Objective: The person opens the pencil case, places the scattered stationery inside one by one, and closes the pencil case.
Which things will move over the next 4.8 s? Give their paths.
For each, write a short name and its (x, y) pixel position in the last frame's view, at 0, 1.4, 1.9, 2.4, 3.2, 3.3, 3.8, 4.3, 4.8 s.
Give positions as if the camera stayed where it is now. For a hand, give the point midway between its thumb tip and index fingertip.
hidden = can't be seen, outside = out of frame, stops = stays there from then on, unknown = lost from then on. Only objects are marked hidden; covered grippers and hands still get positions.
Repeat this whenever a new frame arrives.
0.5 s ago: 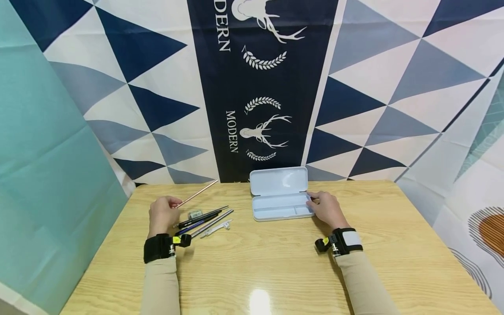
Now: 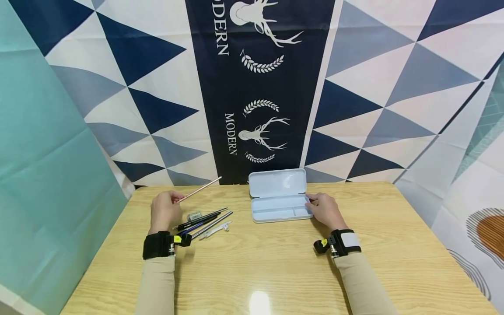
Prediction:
pink pencil: (198, 190) (225, 195) (235, 198) (245, 198) (262, 197) (265, 198) (276, 200) (282, 203) (285, 205)
left hand: (187, 202) (211, 202) (221, 203) (232, 203) (248, 201) (250, 201) (261, 204) (267, 206) (272, 208)

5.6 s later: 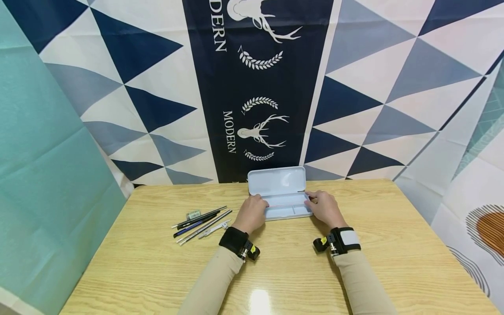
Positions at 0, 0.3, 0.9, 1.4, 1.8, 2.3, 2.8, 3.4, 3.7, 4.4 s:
left hand: (273, 210) (274, 210) (274, 211) (275, 210) (276, 204) (273, 202) (270, 195) (267, 197) (262, 198) (242, 201)

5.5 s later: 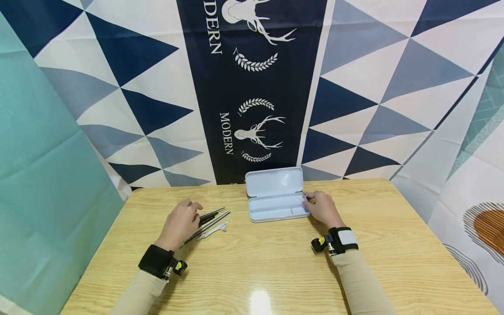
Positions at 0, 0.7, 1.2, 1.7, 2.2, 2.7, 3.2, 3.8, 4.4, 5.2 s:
left hand: (207, 213) (184, 216) (186, 223) (186, 229) (186, 229) (186, 229) (186, 229) (185, 229) (183, 228) (180, 217)

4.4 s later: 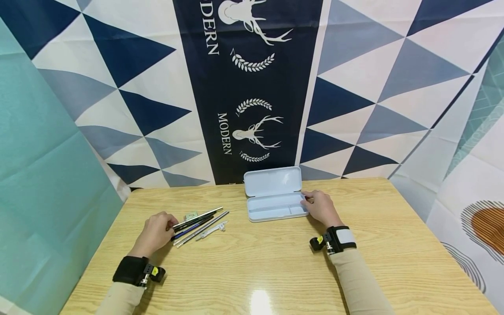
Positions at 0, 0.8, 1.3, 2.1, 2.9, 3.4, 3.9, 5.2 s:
dark pencil with a metallic sheen: (197, 218) (196, 209) (195, 204) (204, 206) (220, 203) (233, 202) (245, 202) (268, 199)
left hand: (182, 228) (179, 218) (180, 212) (189, 213) (205, 209) (217, 207) (230, 206) (252, 201)

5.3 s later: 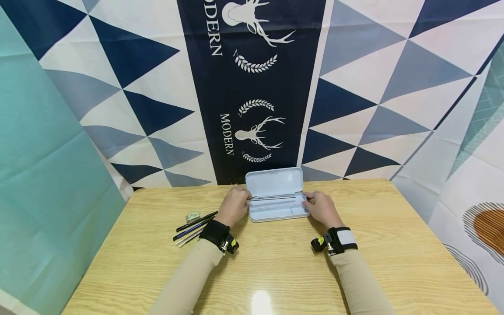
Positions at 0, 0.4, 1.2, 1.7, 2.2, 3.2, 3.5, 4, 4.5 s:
left hand: (256, 200) (261, 200) (264, 203) (263, 203) (263, 203) (261, 199) (254, 199) (244, 202) (233, 207)

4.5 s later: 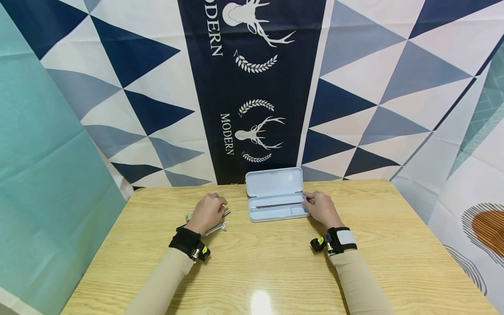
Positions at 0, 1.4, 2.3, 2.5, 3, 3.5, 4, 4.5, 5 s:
small eraser in a printed sleeve: (188, 217) (188, 217) (188, 217) (194, 215) (193, 215) (193, 215) (193, 215) (193, 208) (195, 206)
left hand: (233, 206) (201, 215) (201, 213) (202, 215) (200, 217) (199, 217) (199, 217) (199, 212) (201, 209)

